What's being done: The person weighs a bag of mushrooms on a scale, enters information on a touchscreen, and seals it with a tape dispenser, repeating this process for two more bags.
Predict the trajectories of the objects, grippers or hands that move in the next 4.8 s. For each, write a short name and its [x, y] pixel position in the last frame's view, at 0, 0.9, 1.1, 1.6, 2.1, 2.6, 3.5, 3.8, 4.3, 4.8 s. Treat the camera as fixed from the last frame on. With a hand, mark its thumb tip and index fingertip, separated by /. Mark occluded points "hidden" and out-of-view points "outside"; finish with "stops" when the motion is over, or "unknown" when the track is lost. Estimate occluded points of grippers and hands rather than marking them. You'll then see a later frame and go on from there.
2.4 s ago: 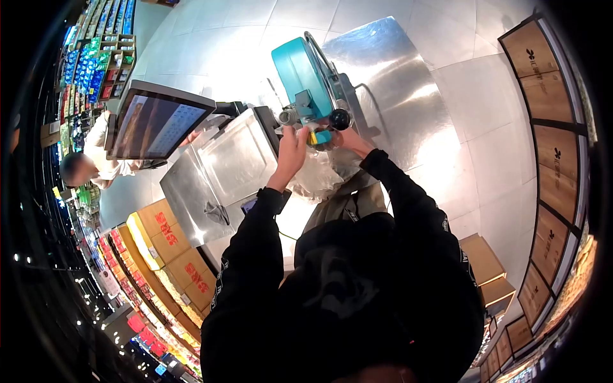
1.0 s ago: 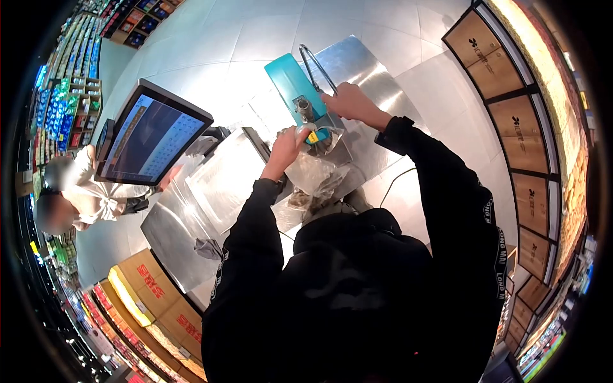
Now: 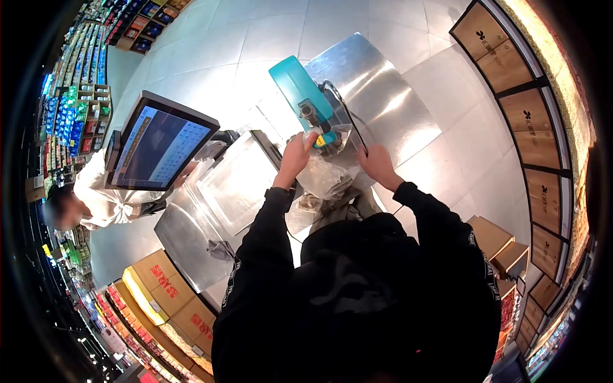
clear plastic bag of round brown mushrooms: [335, 142] [335, 145] [332, 146] [339, 138] [339, 147] [342, 144] [327, 147] [333, 147] [328, 152] [322, 151]
curved metal sealer lever with black knob: [349, 117] [350, 120] [338, 94] [323, 73] stops
right hand: [358, 144]/[365, 156] [361, 150]/[366, 160] [349, 126]/[357, 135] [332, 96]/[342, 113] [335, 122]/[333, 123] [322, 123]/[328, 131] [320, 154]/[330, 122] [339, 144]/[332, 133] [341, 120]/[331, 117] [331, 125]/[324, 127]

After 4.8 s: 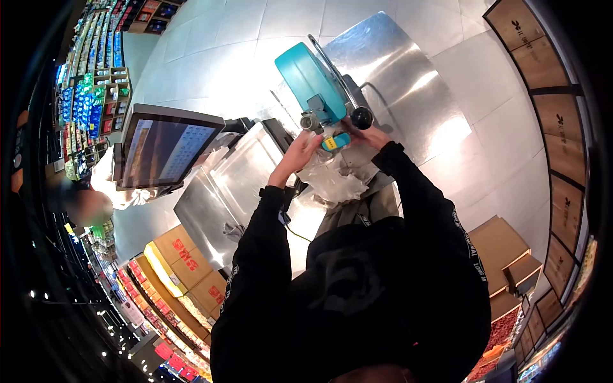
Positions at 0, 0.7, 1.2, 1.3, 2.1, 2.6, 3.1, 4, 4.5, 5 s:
clear plastic bag of round brown mushrooms: [335, 151] [319, 173] [323, 174] [324, 172] [333, 173] [334, 172] [372, 165] [410, 257] [260, 310] [232, 288]
clear plastic bag of pale sliced mushrooms: [330, 186] [330, 186] [330, 186] [330, 186] [330, 186] [330, 186] [330, 186] [330, 186] [330, 186] [326, 201]
curved metal sealer lever with black knob: [337, 75] [330, 65] [337, 70] [340, 74] [366, 119] [354, 101] [332, 67] stops
left hand: [320, 136]/[321, 138] [313, 134]/[315, 139] [310, 136]/[315, 141] [311, 136]/[316, 140] [314, 141]/[318, 146] [314, 142]/[316, 145] [341, 137]/[332, 137] [307, 172]/[339, 156] [302, 269]/[300, 258] [267, 271]/[265, 264]
right hand: [347, 122]/[340, 122] [333, 104]/[351, 121] [348, 108]/[359, 126] [350, 111]/[361, 127] [379, 158]/[382, 165] [365, 136]/[372, 145] [391, 117]/[383, 120] [411, 189]/[412, 190] [298, 270]/[296, 261] [338, 202]/[349, 190]

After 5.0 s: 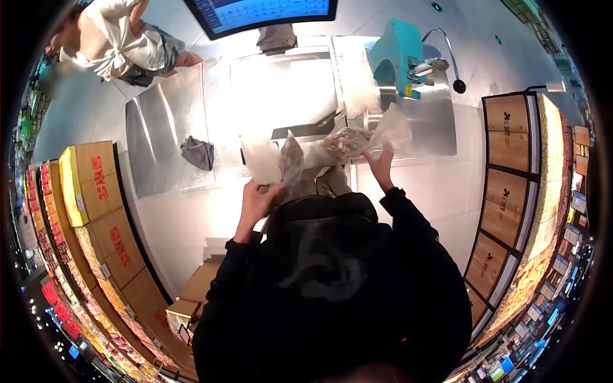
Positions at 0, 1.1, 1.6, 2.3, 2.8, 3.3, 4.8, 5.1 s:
clear plastic bag of round brown mushrooms: [280, 168] [110, 154] [121, 134] [131, 148] hidden hidden hidden hidden
clear plastic bag of pale sliced mushrooms: [356, 142] [139, 136] [132, 127] [142, 132] hidden hidden hidden hidden
left hand: [281, 184]/[278, 176] [125, 139]/[126, 141] [137, 128]/[135, 128] [256, 189]/[256, 185] [304, 171]/[300, 172] [330, 192]/[328, 194] [441, 138]/[438, 137] [447, 136]/[444, 136]
right hand: [363, 148]/[376, 143] [139, 124]/[145, 120] [142, 117]/[140, 105] [326, 192]/[329, 186] [393, 167]/[397, 165] [423, 121]/[425, 116] [429, 112]/[429, 109] [445, 112]/[445, 111]

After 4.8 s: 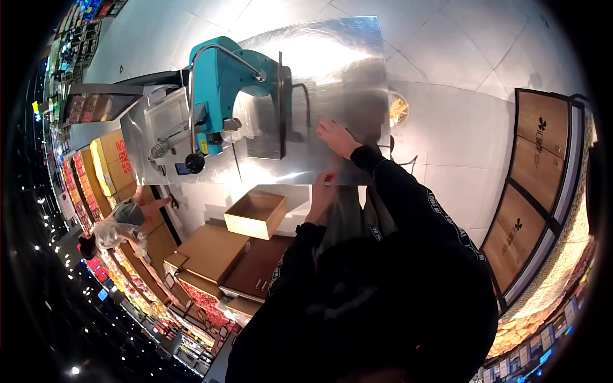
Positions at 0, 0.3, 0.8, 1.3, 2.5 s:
left hand: [334, 173]/[333, 169] [345, 171]/[344, 168] [365, 178]/[365, 175] [319, 202]/[321, 199] [217, 236]/[220, 233]
right hand: [323, 135]/[323, 131] [348, 136]/[349, 133] [410, 122]/[411, 120] [406, 163]/[405, 162] [260, 199]/[268, 196]

